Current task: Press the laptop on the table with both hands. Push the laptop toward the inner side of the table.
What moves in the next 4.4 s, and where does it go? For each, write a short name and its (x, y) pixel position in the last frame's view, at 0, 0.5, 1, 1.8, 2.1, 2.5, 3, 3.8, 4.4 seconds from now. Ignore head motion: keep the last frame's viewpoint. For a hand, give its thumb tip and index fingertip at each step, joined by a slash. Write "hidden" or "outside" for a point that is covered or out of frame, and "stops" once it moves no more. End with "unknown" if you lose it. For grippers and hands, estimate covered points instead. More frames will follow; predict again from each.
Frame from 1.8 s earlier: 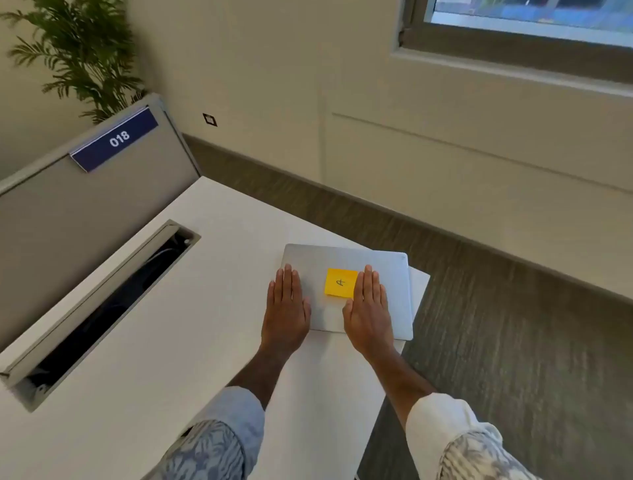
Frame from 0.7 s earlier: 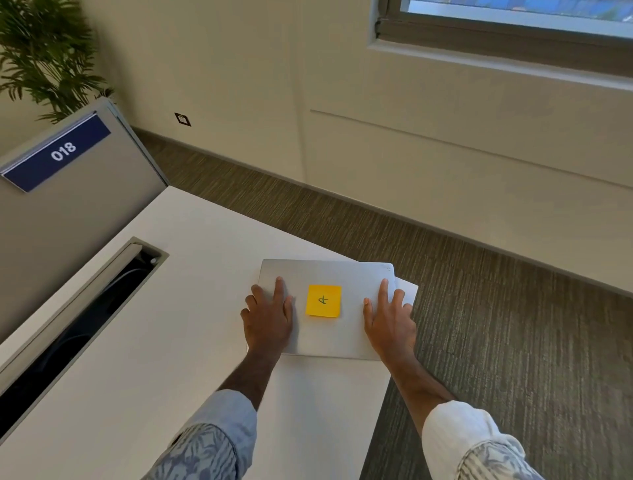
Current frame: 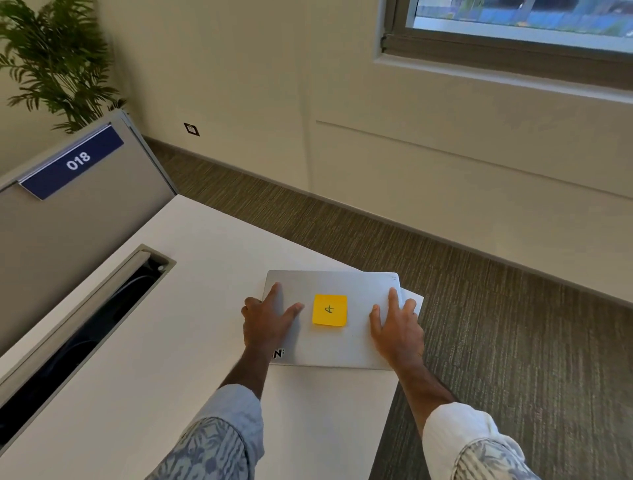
closed silver laptop with yellow sticky note: (333, 317) (329, 322) (304, 334) (208, 393) (152, 434) outside outside outside outside
left hand: (302, 304)/(278, 286) (296, 308)/(269, 286) (268, 323)/(239, 300) (152, 394)/(113, 374) (82, 447)/(37, 431) outside outside outside outside
right hand: (377, 307)/(396, 292) (376, 310)/(394, 288) (352, 318)/(370, 294) (257, 361)/(275, 327) (202, 392)/(222, 351) (131, 451)/(154, 398) outside/(107, 447) outside/(106, 473) outside/(114, 472)

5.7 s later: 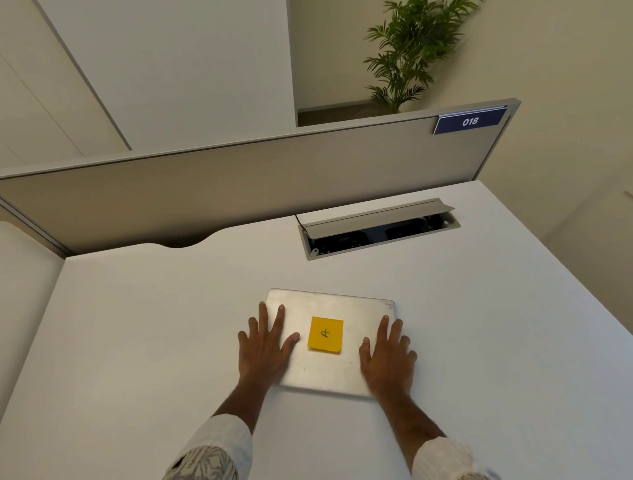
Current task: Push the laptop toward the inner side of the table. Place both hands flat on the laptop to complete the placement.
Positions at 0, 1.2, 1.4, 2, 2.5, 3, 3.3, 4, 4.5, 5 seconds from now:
closed silver laptop with yellow sticky note: (328, 341) (329, 342) (330, 342) (331, 344) (322, 343) (312, 345) (312, 349) stops
left hand: (294, 336)/(276, 313) (311, 334)/(277, 306) (312, 333)/(276, 305) (315, 337)/(271, 306) (303, 339)/(256, 313) (294, 345)/(241, 327) (295, 349)/(241, 331) (294, 350)/(244, 330) (293, 350)/(243, 331) (285, 343)/(244, 326)
right hand: (369, 344)/(390, 327) (362, 333)/(391, 318) (362, 333)/(392, 319) (366, 331)/(392, 313) (356, 322)/(380, 300) (344, 319)/(364, 294) (344, 324)/(363, 299) (344, 327)/(364, 302) (344, 328)/(364, 303) (341, 325)/(358, 303)

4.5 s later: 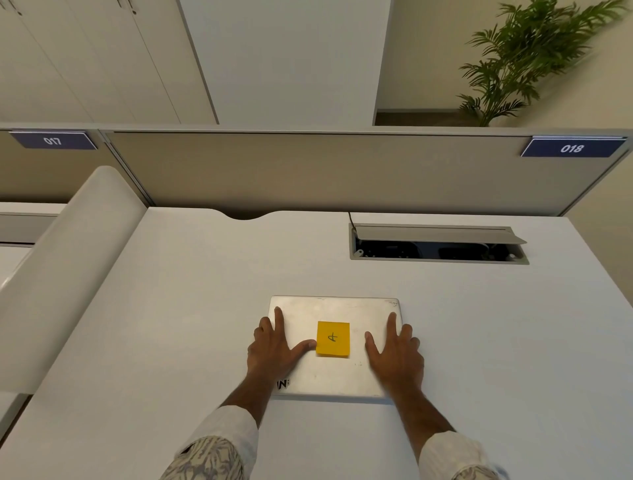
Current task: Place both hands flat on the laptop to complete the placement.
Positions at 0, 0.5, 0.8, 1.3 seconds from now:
left hand: (315, 340)/(274, 309) (309, 331)/(276, 304) (322, 330)/(313, 304) (322, 333)/(314, 307)
right hand: (369, 334)/(396, 315) (367, 329)/(390, 313) (341, 329)/(348, 302) (335, 333)/(344, 308)

